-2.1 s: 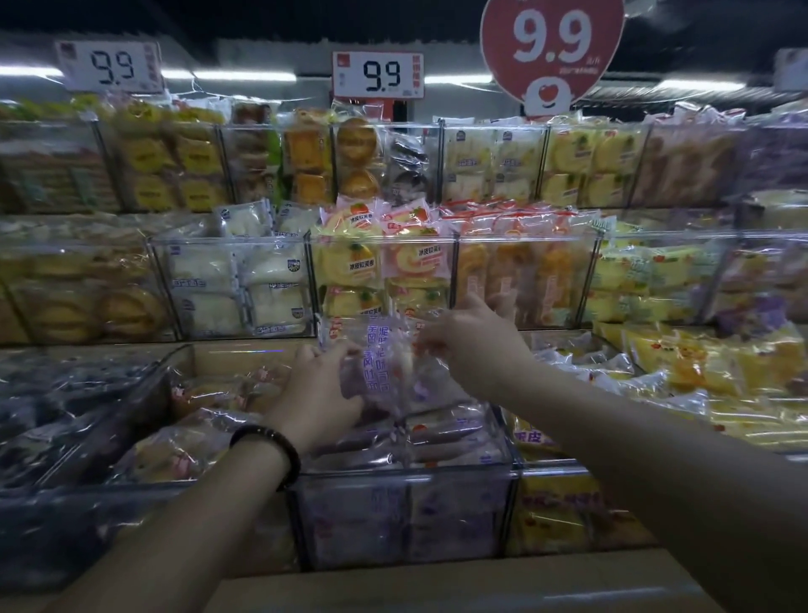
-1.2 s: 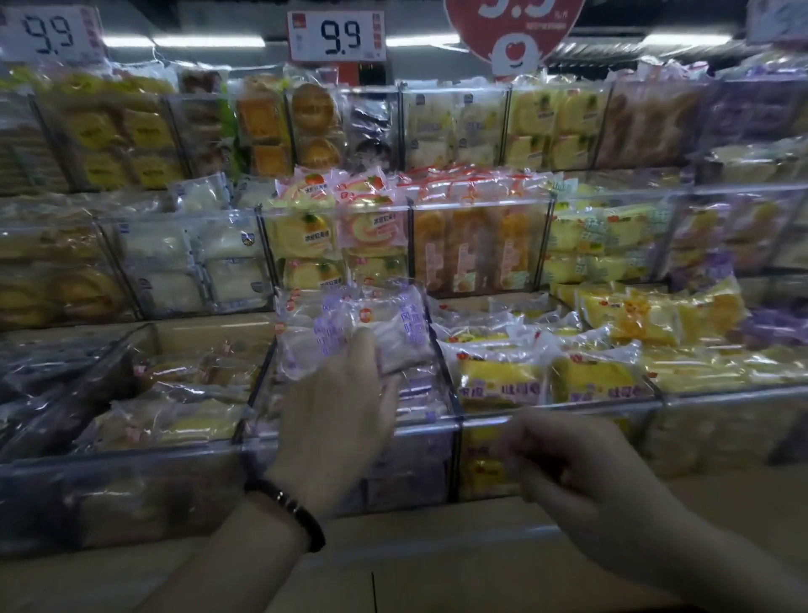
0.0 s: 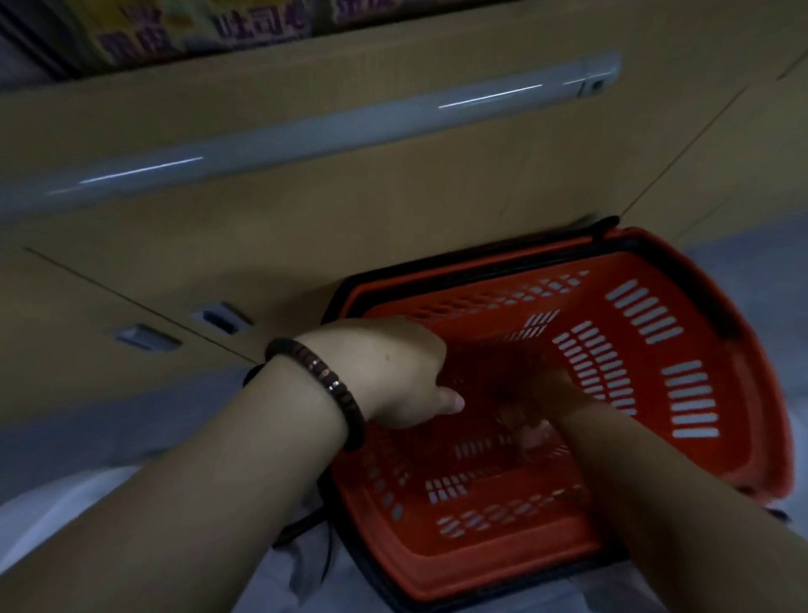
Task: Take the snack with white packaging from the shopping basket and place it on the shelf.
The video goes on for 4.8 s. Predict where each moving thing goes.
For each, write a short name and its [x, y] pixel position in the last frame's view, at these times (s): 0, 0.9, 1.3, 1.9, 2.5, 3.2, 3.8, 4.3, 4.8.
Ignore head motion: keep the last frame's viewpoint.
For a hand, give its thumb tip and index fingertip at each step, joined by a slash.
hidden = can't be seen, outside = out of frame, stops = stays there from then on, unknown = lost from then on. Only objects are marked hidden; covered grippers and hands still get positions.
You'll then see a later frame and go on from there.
white snack packet with purple lettering: [530, 432] [524, 309] [521, 271] [235, 163] hidden hidden hidden hidden hidden
left hand: [469, 394]/[432, 368] [499, 241]/[505, 336] [472, 322]/[451, 257] [110, 286]/[70, 168] unknown
right hand: [508, 398]/[514, 367] [578, 356]/[583, 330] [707, 265]/[688, 198] unknown

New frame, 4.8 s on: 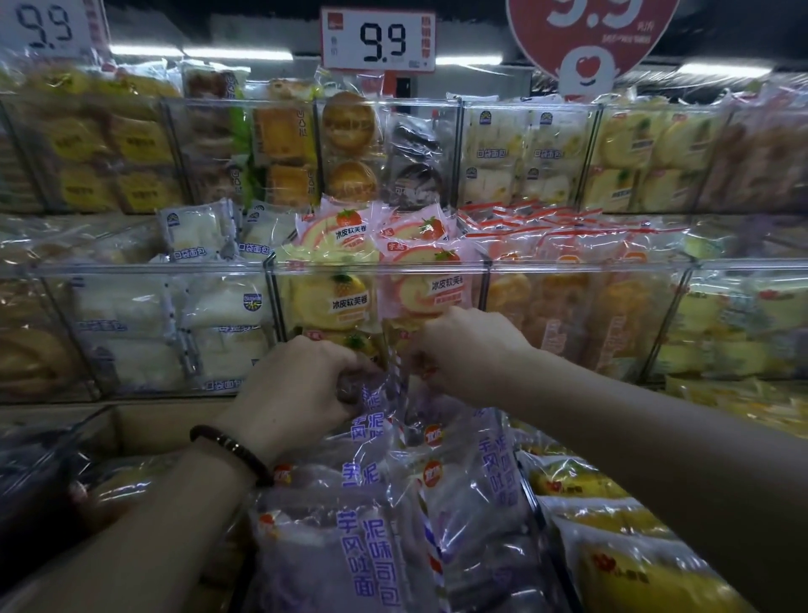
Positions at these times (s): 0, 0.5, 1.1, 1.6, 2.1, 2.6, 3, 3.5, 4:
white snack packet with purple lettering: [331, 478] [331, 478] [331, 478] [331, 478] [331, 478] [353, 475] [353, 461] [350, 456] [356, 461]
left hand: [373, 402]/[385, 361] [380, 402]/[384, 358] [349, 437]/[410, 396] [352, 419]/[402, 387] [366, 435]/[399, 377] [368, 496]/[376, 455] [336, 446]/[349, 434] [360, 456]/[386, 398] [346, 471]/[384, 408]
right hand: [433, 362]/[410, 362] [428, 385]/[416, 366] [421, 428]/[401, 422] [453, 369]/[440, 379] [422, 394]/[414, 382] [435, 484]/[429, 451] [475, 437]/[451, 407] [474, 442]/[436, 417] [458, 464]/[424, 414]

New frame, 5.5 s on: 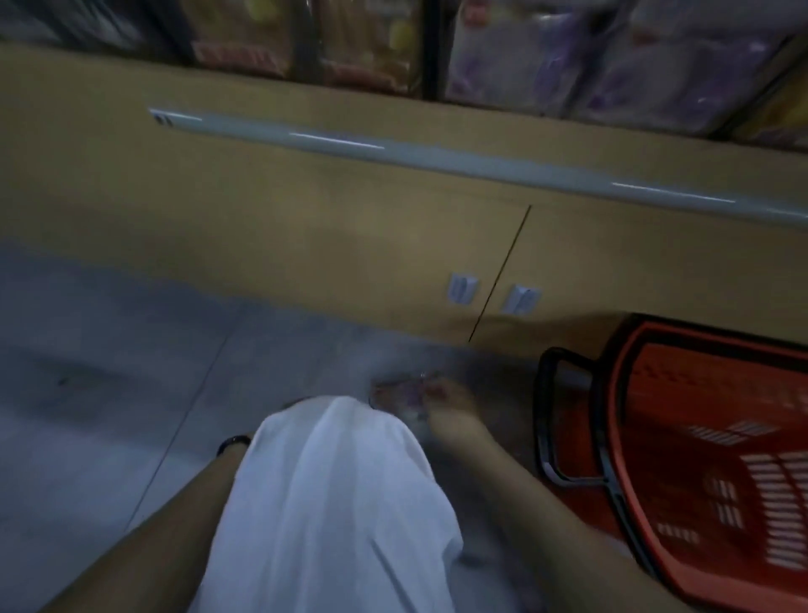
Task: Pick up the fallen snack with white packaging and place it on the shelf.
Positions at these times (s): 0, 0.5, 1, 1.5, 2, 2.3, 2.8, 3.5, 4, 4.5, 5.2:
white snack packet with purple lettering: [404, 396] [396, 391] [398, 409] [396, 316] [545, 87] outside outside outside outside stops

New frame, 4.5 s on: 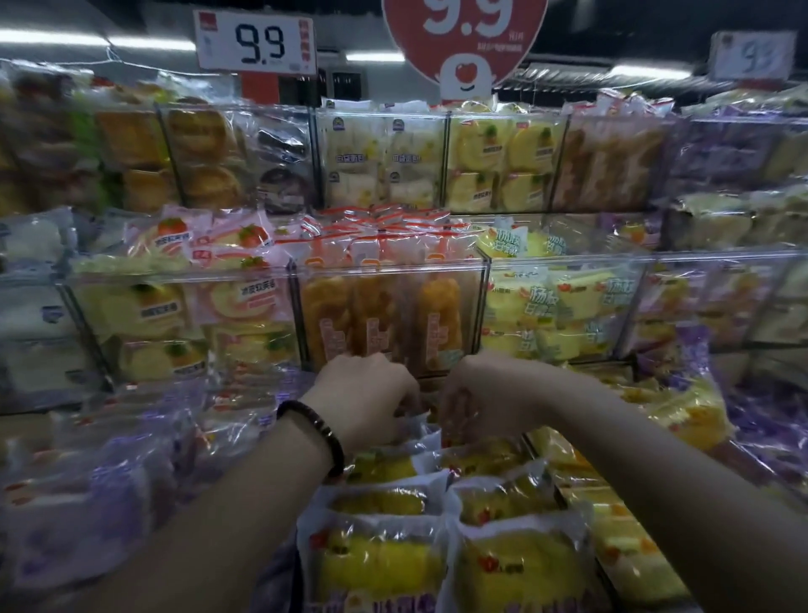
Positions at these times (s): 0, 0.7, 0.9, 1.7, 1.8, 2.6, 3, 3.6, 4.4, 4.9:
left hand: [417, 419]/[419, 404] [392, 410]/[387, 424] [387, 416]/[392, 426] [405, 442]/[410, 428] [409, 445]/[411, 429] [419, 466]/[420, 441] [410, 476]/[418, 436] [394, 468]/[411, 450] [423, 515]/[434, 476] [419, 502]/[406, 493]
right hand: [462, 433]/[441, 422] [442, 426]/[430, 406] [438, 418]/[438, 407] [466, 441]/[457, 426] [462, 452]/[446, 438] [455, 470]/[454, 461] [468, 475]/[457, 472] [455, 434]/[460, 430] [502, 509]/[457, 474] [474, 486]/[460, 473]

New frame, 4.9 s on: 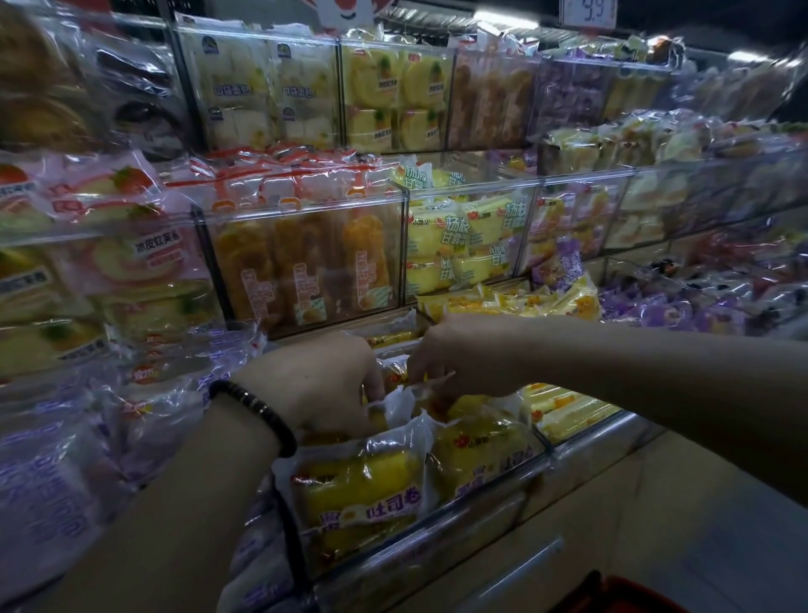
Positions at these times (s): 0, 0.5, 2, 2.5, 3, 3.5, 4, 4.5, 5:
left hand: [384, 418]/[372, 412] [368, 427]/[359, 412] [351, 403]/[342, 400] [352, 435]/[350, 403] [371, 367]/[377, 362] [369, 488]/[409, 398] [377, 500]/[396, 424] [361, 490]/[395, 428] [423, 462]/[396, 390]
right hand: [428, 393]/[413, 387] [430, 378]/[420, 354] [438, 382]/[408, 364] [409, 379]/[387, 363] [466, 392]/[445, 374] [470, 435]/[433, 383] [460, 444]/[425, 386] [461, 447]/[415, 395] [514, 424]/[482, 370]

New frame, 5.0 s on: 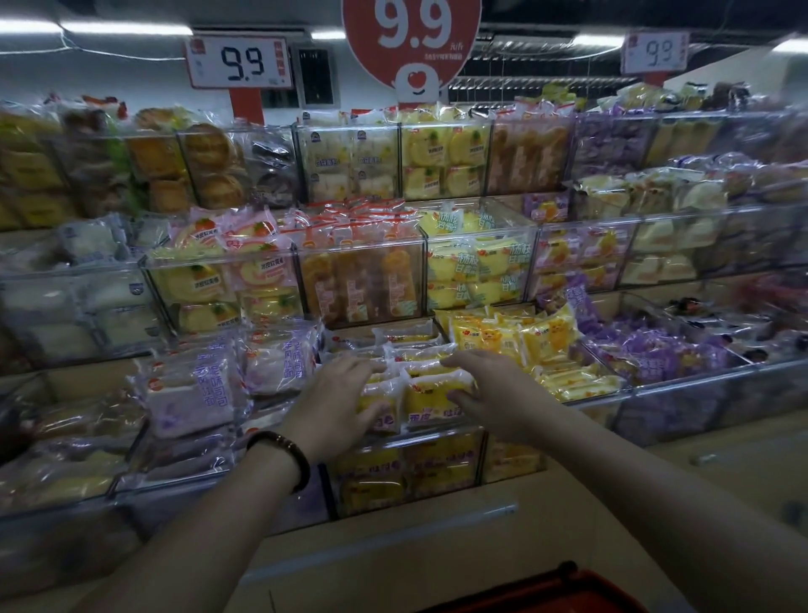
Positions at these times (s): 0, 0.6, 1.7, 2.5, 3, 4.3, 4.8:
left hand: [390, 400]/[386, 361] [477, 295]/[478, 298] [479, 320]/[475, 316] [481, 324]/[483, 313] [474, 321]/[488, 310] [492, 333]/[497, 320] [494, 326]/[495, 324]
right hand: [451, 389]/[441, 356] [545, 304]/[546, 306] [510, 301]/[496, 299] [519, 323]/[507, 317] [510, 315]/[501, 312] [522, 320]/[512, 320] [517, 327]/[508, 315]

